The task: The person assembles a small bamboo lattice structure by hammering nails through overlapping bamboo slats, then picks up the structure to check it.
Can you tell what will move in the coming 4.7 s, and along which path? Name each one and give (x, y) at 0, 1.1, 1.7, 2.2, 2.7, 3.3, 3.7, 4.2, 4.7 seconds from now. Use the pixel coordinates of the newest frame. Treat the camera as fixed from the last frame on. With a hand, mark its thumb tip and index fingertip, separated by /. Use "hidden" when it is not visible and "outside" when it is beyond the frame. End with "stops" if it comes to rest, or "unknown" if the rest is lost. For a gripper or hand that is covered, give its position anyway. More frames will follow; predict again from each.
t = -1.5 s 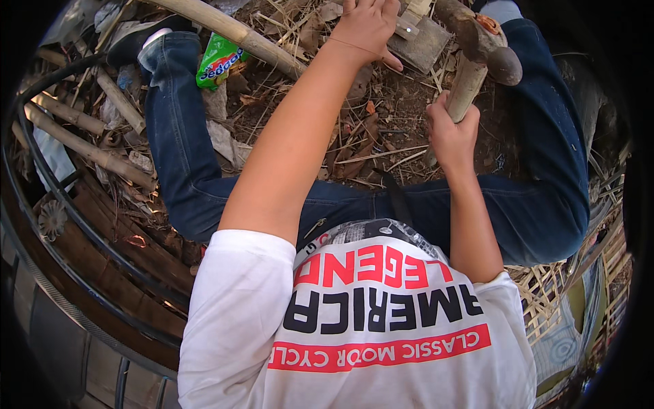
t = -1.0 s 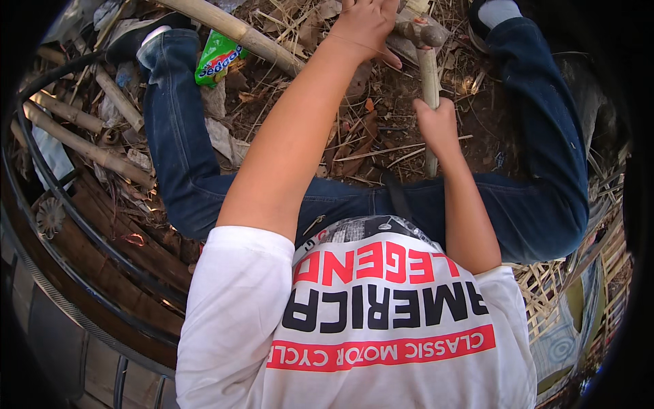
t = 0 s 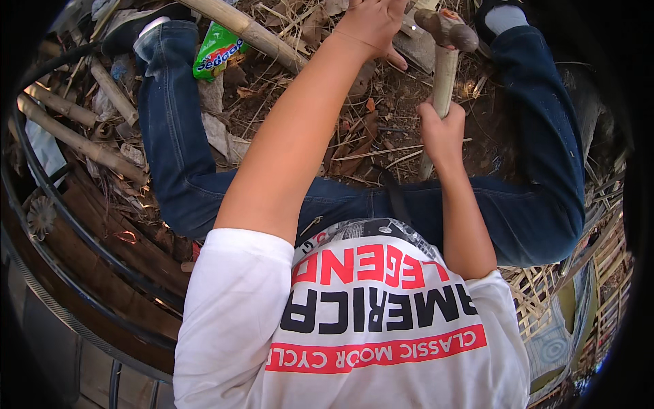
hammer with wooden handle: (445, 82) (443, 81) (443, 82) (466, 80) (444, 80) (450, 76) (456, 72) (459, 72) (465, 83)
bamboo slat lattice: (421, 5) (429, 3) (429, 8) (427, 10) (434, 2) (434, 2) outside outside outside
right hand: (424, 104)/(424, 115) (427, 104)/(430, 116) (431, 101)/(434, 113) (438, 99)/(438, 111) (429, 103)/(432, 113) (438, 104)/(441, 115) (440, 100)/(442, 109) (439, 98)/(441, 108) (437, 90)/(438, 96)

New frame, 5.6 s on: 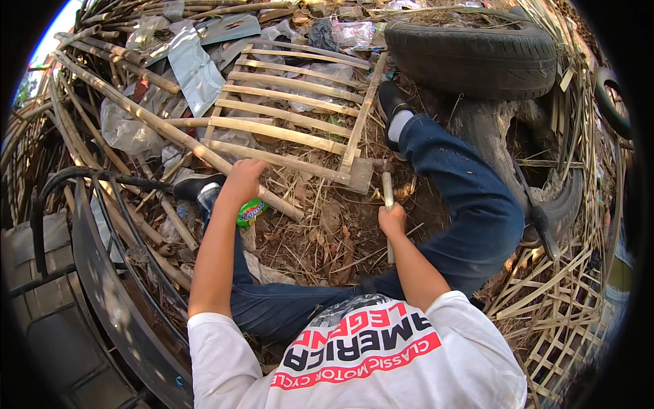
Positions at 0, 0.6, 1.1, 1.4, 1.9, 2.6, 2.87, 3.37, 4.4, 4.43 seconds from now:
hammer with wooden handle: (388, 199) (378, 207) (372, 208) stops
left hand: (258, 178)/(266, 167) (93, 187)/(93, 177) (144, 235)/(140, 221) (151, 243)/(144, 227) (158, 249)/(157, 236) (321, 181)/(313, 158) (322, 206)/(313, 189) (319, 177)/(319, 176) (317, 182)/(315, 179) (318, 182)/(316, 178)
right hand: (384, 207)/(390, 207) (379, 205)/(393, 194) (368, 163)/(371, 162) (349, 164)/(357, 161) (347, 170)/(352, 165) (347, 169)/(348, 162) (348, 169)/(353, 163) (355, 170)/(358, 162) (355, 141)/(359, 140) (356, 141)/(358, 140)

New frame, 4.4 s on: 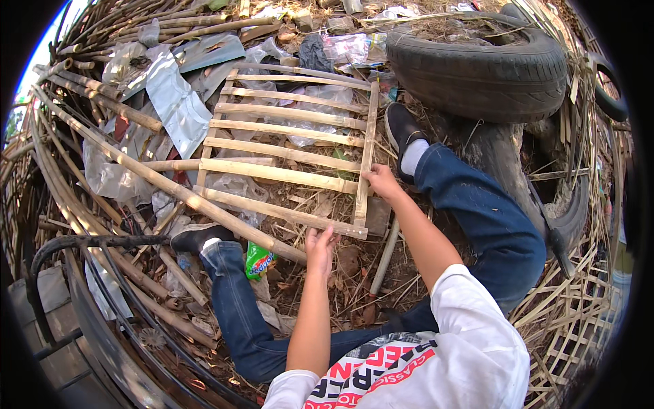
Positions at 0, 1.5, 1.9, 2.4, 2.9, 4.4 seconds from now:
bamboo slat lattice: (288, 139) (296, 134) (295, 132) (299, 127) (300, 128) (294, 130)
left hand: (329, 228)/(326, 222) (308, 244)/(310, 231) (304, 246)/(305, 231) (308, 247)/(309, 232) (320, 247)/(314, 236) (363, 219)/(348, 199)
right hand: (361, 173)/(362, 170) (367, 116)/(358, 119) (358, 118)/(358, 111) (383, 111)/(388, 99) (369, 109)/(367, 115) (369, 112)/(367, 113)

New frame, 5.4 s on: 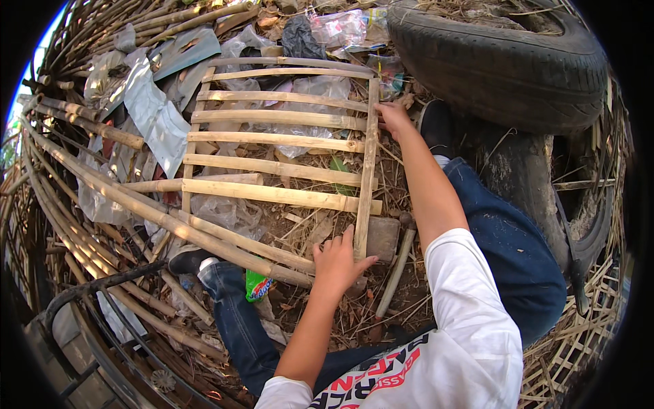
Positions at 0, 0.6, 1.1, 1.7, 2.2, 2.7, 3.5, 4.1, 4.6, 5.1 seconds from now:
bamboo slat lattice: (281, 151) (264, 160) (267, 170) (273, 153) (278, 149) (277, 150) (262, 158) (270, 161) (271, 162) (270, 166)
left hand: (373, 259)/(348, 228) (315, 273)/(298, 270) (284, 231)/(295, 236) (280, 227)/(294, 230) (274, 232)/(290, 232) (274, 234)/(290, 234) (276, 233)/(292, 227) (288, 224)/(301, 219) (276, 228)/(297, 217) (194, 212)/(203, 203)
right hand: (373, 106)/(374, 105) (382, 161)/(382, 151) (370, 169)/(380, 150) (365, 167)/(364, 168) (367, 170)/(365, 169) (366, 173)/(365, 172) (379, 172)/(370, 167) (380, 167)/(371, 162) (383, 141)/(373, 150) (371, 154)/(369, 152)

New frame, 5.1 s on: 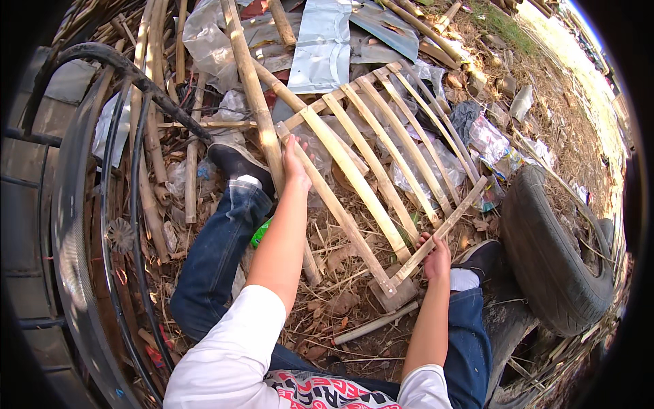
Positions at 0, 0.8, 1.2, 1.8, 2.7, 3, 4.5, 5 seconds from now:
bamboo slat lattice: (376, 172) (388, 165) (380, 162) (400, 156) (407, 160) (420, 155) (397, 149) (382, 183)
left hand: (290, 135)/(296, 136) (304, 97)/(294, 106) (304, 103)/(291, 116) (363, 84)/(331, 83) (353, 109)/(330, 92) (360, 100)/(347, 77) (286, 71)/(303, 80) (268, 128)/(275, 139)
right hand: (436, 235)/(433, 231) (458, 235)/(466, 231) (421, 241)/(438, 221) (457, 252)/(449, 231) (474, 251)/(463, 232) (497, 245)/(484, 226) (456, 287)/(453, 262) (440, 307)/(437, 284)

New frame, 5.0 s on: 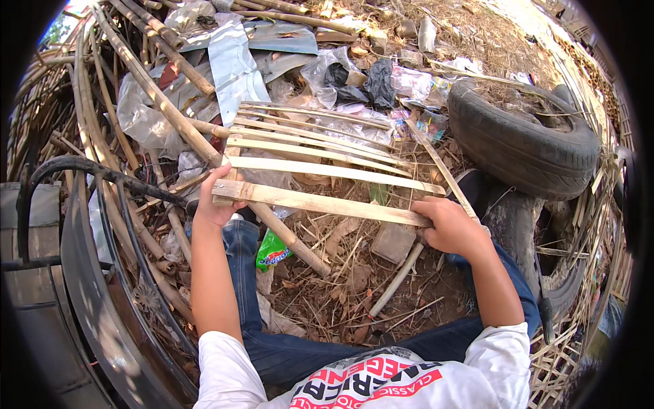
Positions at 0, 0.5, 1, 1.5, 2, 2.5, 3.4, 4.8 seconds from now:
bamboo slat lattice: (325, 158) (313, 162) (289, 86) (334, 174) (337, 183) (340, 176) (347, 173) (340, 169)
left hand: (224, 163)/(233, 170) (184, 168)/(209, 173) (126, 139)/(155, 143) (372, 224)/(378, 232) (378, 247)/(381, 255) (243, 194)/(246, 201) (323, 232)/(328, 203) (298, 212)/(310, 181)
right hand: (431, 230)/(417, 213) (481, 203)/(468, 191) (449, 37)/(434, 23) (418, 239)/(416, 234) (401, 241)/(396, 244) (405, 240)/(407, 235) (402, 230)/(411, 225) (401, 221)/(410, 217)

